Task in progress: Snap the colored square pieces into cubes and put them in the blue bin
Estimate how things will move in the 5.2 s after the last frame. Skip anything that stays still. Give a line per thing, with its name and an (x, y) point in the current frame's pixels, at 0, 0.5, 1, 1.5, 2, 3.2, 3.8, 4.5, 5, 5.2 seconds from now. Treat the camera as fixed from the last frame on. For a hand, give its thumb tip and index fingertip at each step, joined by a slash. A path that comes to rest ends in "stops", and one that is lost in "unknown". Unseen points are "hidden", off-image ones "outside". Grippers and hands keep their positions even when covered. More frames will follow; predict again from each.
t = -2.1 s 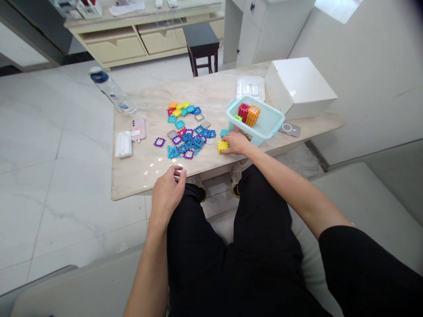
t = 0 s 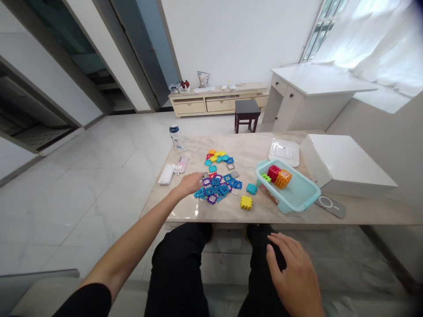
stack of yellow square pieces: (247, 203) (247, 203) (247, 203) (247, 203) (247, 203) (247, 200) (246, 200) (245, 201) (248, 189) (249, 184)
yellow square piece: hidden hidden (219, 177) (216, 175) (240, 167) hidden hidden hidden hidden hidden
left hand: (202, 183)/(205, 180) (225, 157)/(223, 152) (218, 181)/(222, 177) (216, 181)/(215, 180) (240, 169)/(235, 167) (230, 182)/(231, 182) (231, 186)/(232, 187) (230, 186)/(230, 186) (232, 187)/(230, 186) (235, 184)/(232, 181)

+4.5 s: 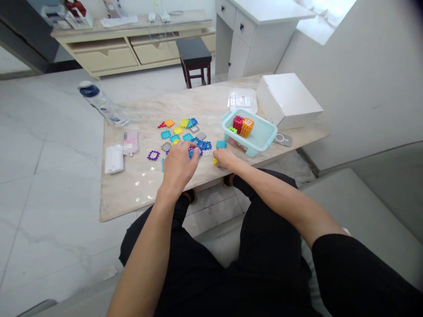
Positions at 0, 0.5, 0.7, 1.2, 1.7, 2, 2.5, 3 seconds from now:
stack of yellow square pieces: (216, 160) (216, 148) (216, 143) (210, 150) (204, 152) (204, 151) (193, 156) (208, 156)
left hand: (197, 149)/(198, 150) (199, 150)/(197, 150) (202, 145)/(197, 145) (188, 140)/(186, 139) (173, 146)/(174, 144) (168, 149)/(169, 146) (204, 166)/(196, 142) (217, 163)/(212, 148)

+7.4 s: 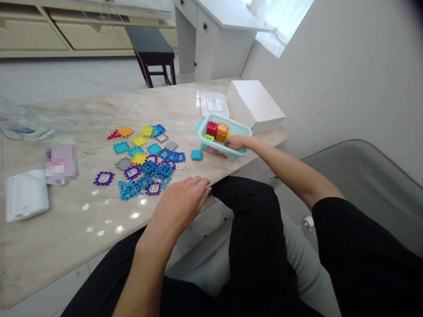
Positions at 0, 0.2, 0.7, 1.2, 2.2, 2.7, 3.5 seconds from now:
left hand: (207, 189)/(206, 189) (206, 189)/(206, 189) (206, 189)/(204, 191) (207, 190)/(206, 190) (207, 186)/(205, 185) (151, 245)/(150, 240) (134, 272)/(140, 262)
right hand: (227, 152)/(225, 150) (228, 145)/(230, 144) (226, 142)/(232, 137) (229, 145)/(235, 138) (237, 137)/(242, 137) (223, 214)/(221, 212) (228, 206)/(229, 202)

